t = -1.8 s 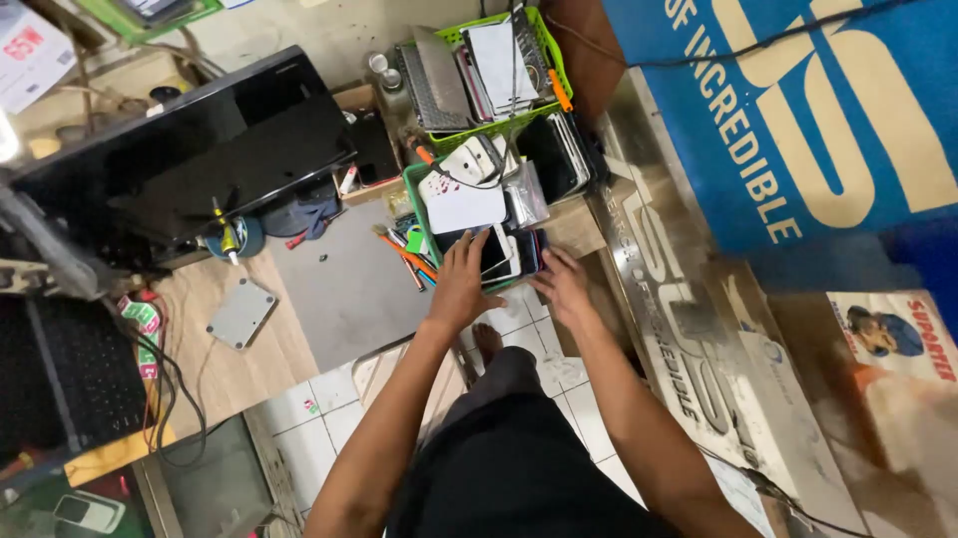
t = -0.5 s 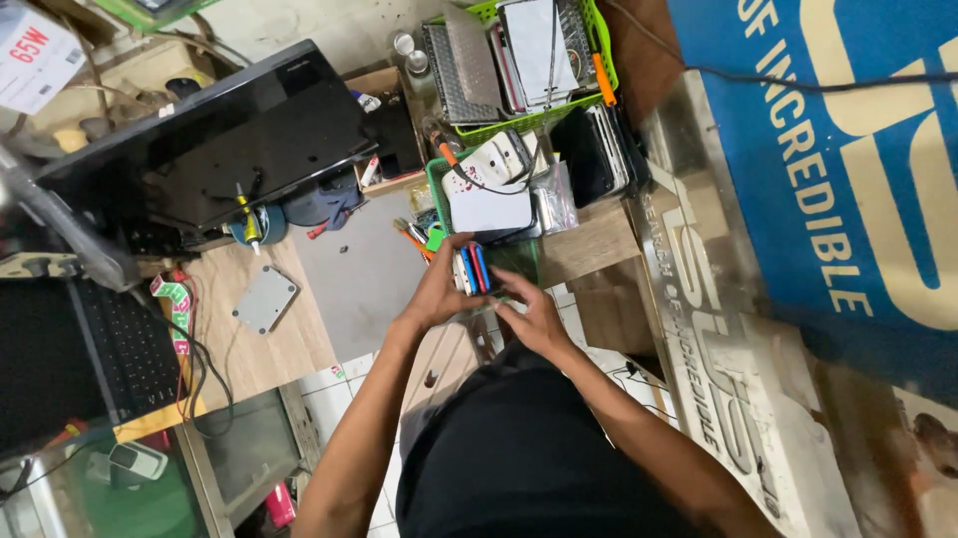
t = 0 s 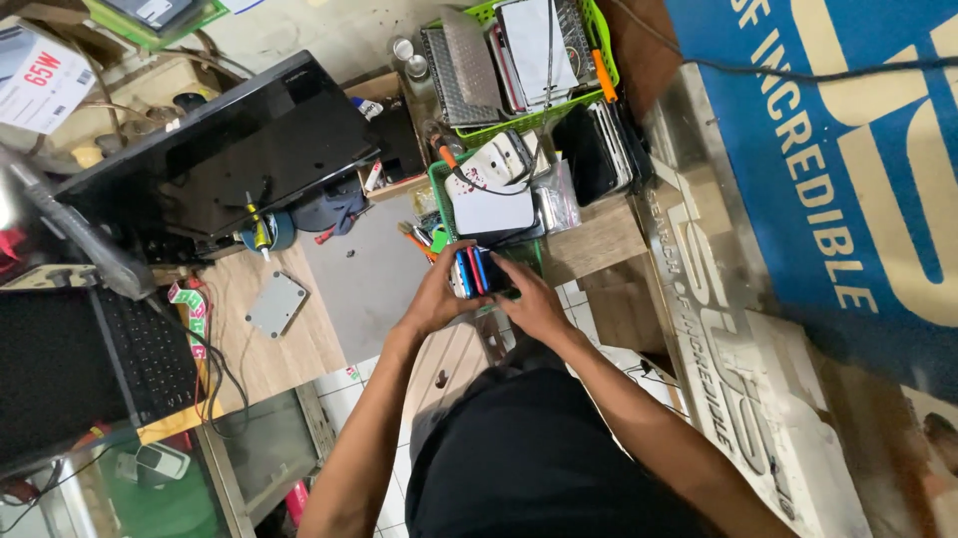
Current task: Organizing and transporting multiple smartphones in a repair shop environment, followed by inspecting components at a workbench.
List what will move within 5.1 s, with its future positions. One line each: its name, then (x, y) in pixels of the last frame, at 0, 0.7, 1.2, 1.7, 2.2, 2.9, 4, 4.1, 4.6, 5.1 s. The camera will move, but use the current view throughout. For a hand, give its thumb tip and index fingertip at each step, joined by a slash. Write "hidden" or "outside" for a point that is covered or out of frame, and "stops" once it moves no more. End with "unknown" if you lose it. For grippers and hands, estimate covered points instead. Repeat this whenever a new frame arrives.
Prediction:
stack of multicolored smartphones: (477, 272) (488, 268) (497, 264) (512, 252) (523, 253) (456, 343) (415, 364) (418, 364) (414, 375) (432, 373)
left hand: (493, 303)/(475, 237) (484, 306)/(471, 240) (515, 296)/(487, 229) (530, 284)/(505, 228) (535, 259)/(506, 219) (415, 328)/(472, 312) (363, 360)/(421, 327) (366, 359)/(423, 326) (362, 371)/(419, 338) (373, 368)/(440, 327)
right hand: (496, 295)/(493, 252) (510, 289)/(508, 250) (501, 299)/(507, 247) (503, 286)/(521, 260) (513, 276)/(547, 241) (457, 318)/(470, 270) (597, 293)/(588, 314) (591, 264)/(583, 278) (552, 241)/(562, 222) (455, 334)/(447, 321)

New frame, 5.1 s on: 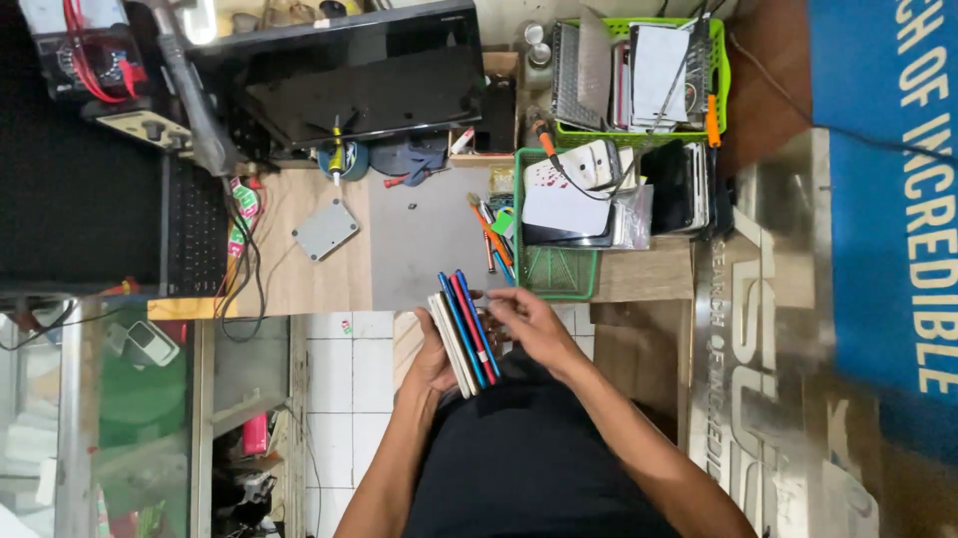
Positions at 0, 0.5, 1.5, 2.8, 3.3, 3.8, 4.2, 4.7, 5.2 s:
stack of multicolored smartphones: (464, 333) (472, 377) (376, 443) outside outside outside outside outside outside
left hand: (414, 309)/(483, 294) (425, 352)/(490, 358) (322, 433)/(399, 409) outside outside outside outside outside outside
right hand: (495, 305)/(489, 292) (459, 295)/(435, 309) (445, 376)/(428, 379) outside outside outside outside outside outside

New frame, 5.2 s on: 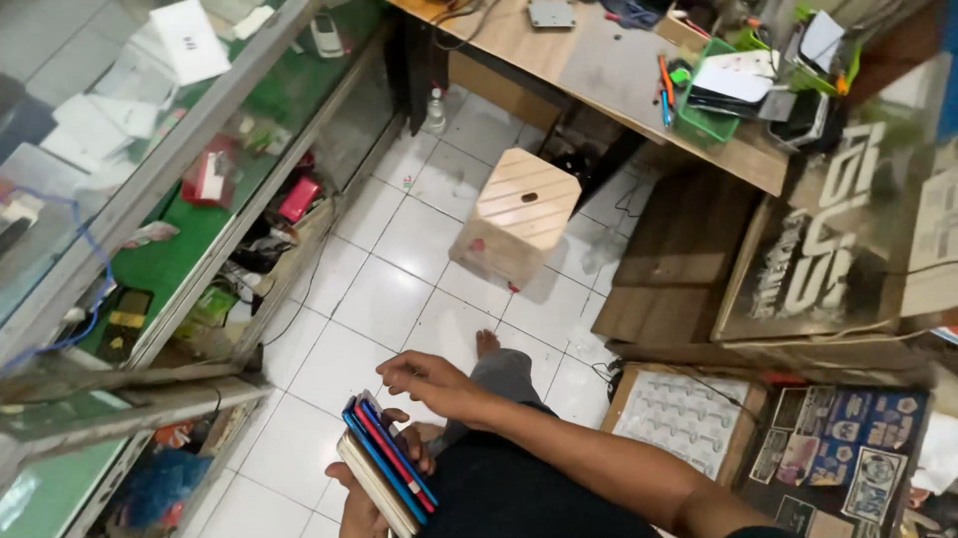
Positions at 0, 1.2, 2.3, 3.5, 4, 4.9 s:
stack of multicolored smartphones: (386, 463) (544, 140) (599, 88) (613, 81) (615, 84) (626, 91)
flat white phone-sized sheet: (733, 79) (733, 79) (762, 92) (787, 74) (787, 74) (746, 105)
pile of black smartphones: (726, 102) (726, 102) (726, 102) (751, 83) (756, 81) (773, 75)
left hand: (327, 473)/(404, 419) (511, 116)/(564, 137) (580, 73)/(620, 87) (590, 61)/(630, 84) (592, 67)/(633, 89) (603, 63)/(639, 93)
right hand: (389, 372)/(379, 374) (740, 138)/(739, 144) (762, 127)/(761, 131) (770, 98)/(788, 121) (760, 104)/(774, 125) (737, 140)/(734, 143)

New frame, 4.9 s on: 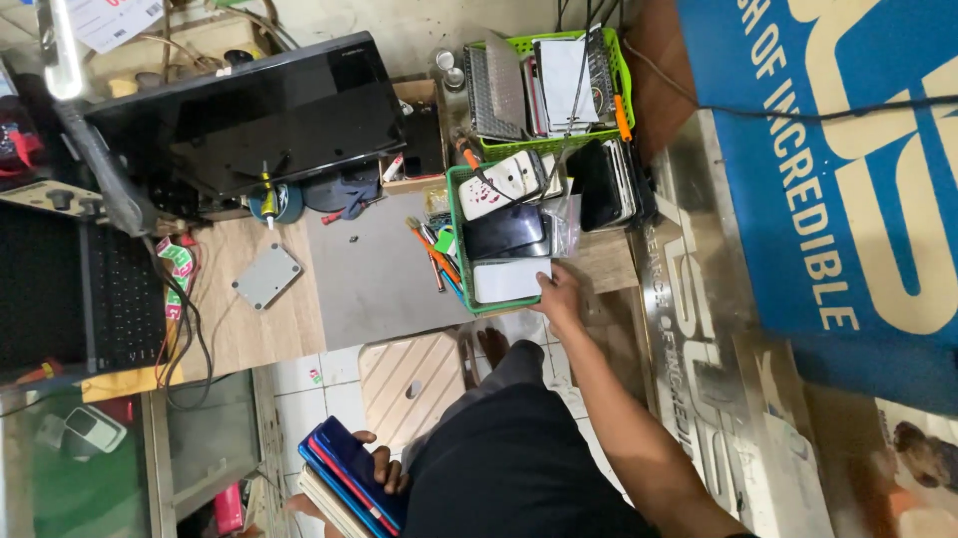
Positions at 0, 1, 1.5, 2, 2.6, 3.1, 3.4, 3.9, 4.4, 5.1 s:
stack of multicolored smartphones: (349, 480) (365, 498) (356, 494) (342, 480) (336, 476) (342, 470) (344, 461) (336, 458) (336, 446) (345, 467)
flat white phone-sized sheet: (510, 279) (519, 283) (522, 298) stops
white phone with red speckles: (498, 185) (498, 185) (498, 185) (498, 185) (498, 185) (498, 185) (498, 185) (509, 211) (507, 210) (503, 217)
left hand: (291, 506)/(371, 437) (308, 504)/(384, 449) (299, 497)/(382, 443) (282, 490)/(367, 433) (275, 499)/(356, 428) (283, 488)/(365, 425) (287, 481)/(368, 420) (283, 479)/(364, 427) (308, 435)/(370, 420) (285, 485)/(371, 427)
right hand: (539, 274)/(540, 266) (546, 282)/(559, 272) (549, 300)/(558, 291) (592, 268)/(601, 269) (552, 172)/(547, 161) (587, 202)/(583, 193) (562, 208)/(587, 197) (512, 211)/(556, 190) (496, 216)/(530, 194) (515, 208)/(555, 181)

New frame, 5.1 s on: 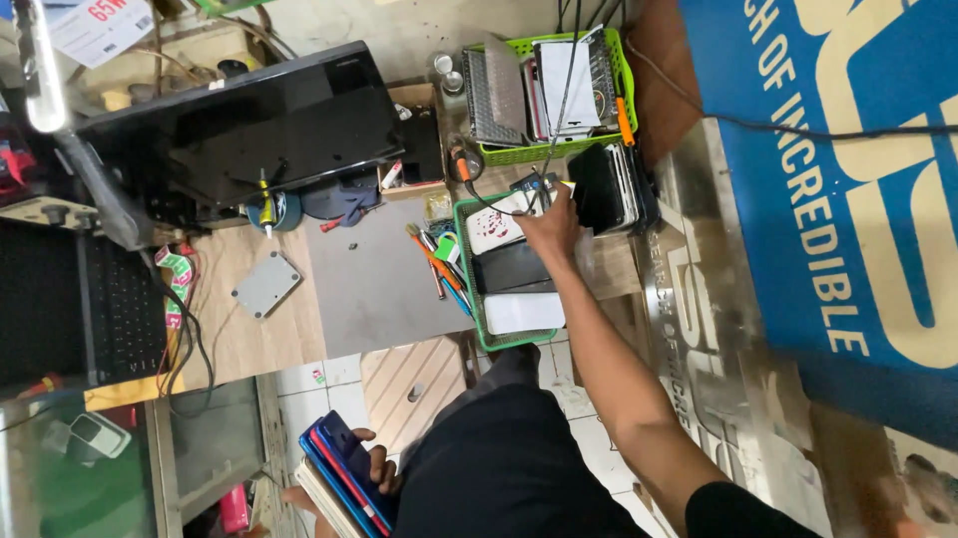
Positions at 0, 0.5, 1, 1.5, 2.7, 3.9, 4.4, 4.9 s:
stack of multicolored smartphones: (344, 478) (348, 484) (349, 488) (348, 484) (371, 454) (351, 454) (355, 447) (390, 428)
flat white phone-sized sheet: (522, 312) (522, 312) (522, 312) (522, 312) (526, 312) (535, 151) (530, 102) (529, 107)
left hand: (285, 497)/(369, 437) (288, 502)/(370, 440) (289, 498)/(375, 441) (287, 498)/(370, 440) (311, 460)/(400, 412) (296, 465)/(376, 411) (310, 468)/(385, 416) (326, 428)/(405, 382)
right hand: (513, 214)/(555, 186) (538, 265)/(583, 247) (533, 266)/(580, 246) (542, 290)/(538, 250) (559, 314)/(564, 316) (545, 105)/(539, 96) (524, 53)/(526, 26) (473, 250)/(471, 234)

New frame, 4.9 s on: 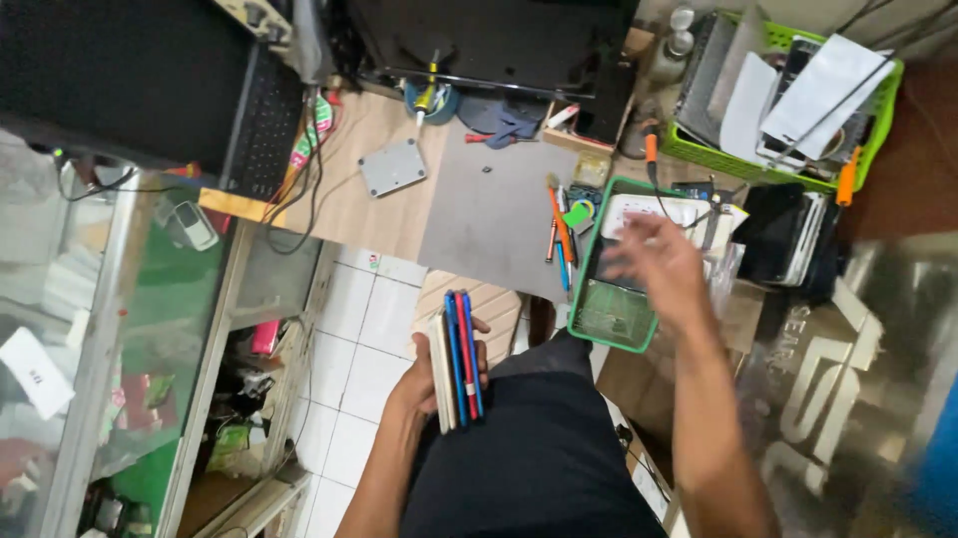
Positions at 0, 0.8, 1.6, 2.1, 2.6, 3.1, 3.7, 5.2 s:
stack of multicolored smartphones: (457, 362) (552, 362) (632, 317) (626, 317) (626, 317) (636, 343) (642, 343) (630, 405)
dark green plastic basket: (629, 265) (629, 265) (629, 265) (629, 265) (630, 270) (627, 297) (634, 298) (586, 372)
pile of black smartphones: (621, 263) (621, 263) (621, 263) (621, 263) (621, 263) (635, 296) (642, 296) (595, 361)
white phone with red speckles: (656, 218) (656, 218) (656, 218) (656, 218) (656, 218) (638, 247) (641, 248) (558, 329)
left hand: (407, 336)/(486, 326) (604, 306)/(573, 333) (591, 326)/(582, 305) (588, 320)/(567, 300) (582, 296)/(572, 288) (585, 333)/(574, 326) (603, 265)/(589, 247) (527, 317)/(514, 316)
right hand: (626, 239)/(629, 220) (559, 337)/(590, 313) (638, 306)/(700, 326) (634, 315)/(686, 336) (708, 334)/(691, 328) (744, 351)/(694, 340) (634, 393)/(661, 355) (639, 420)/(643, 396)

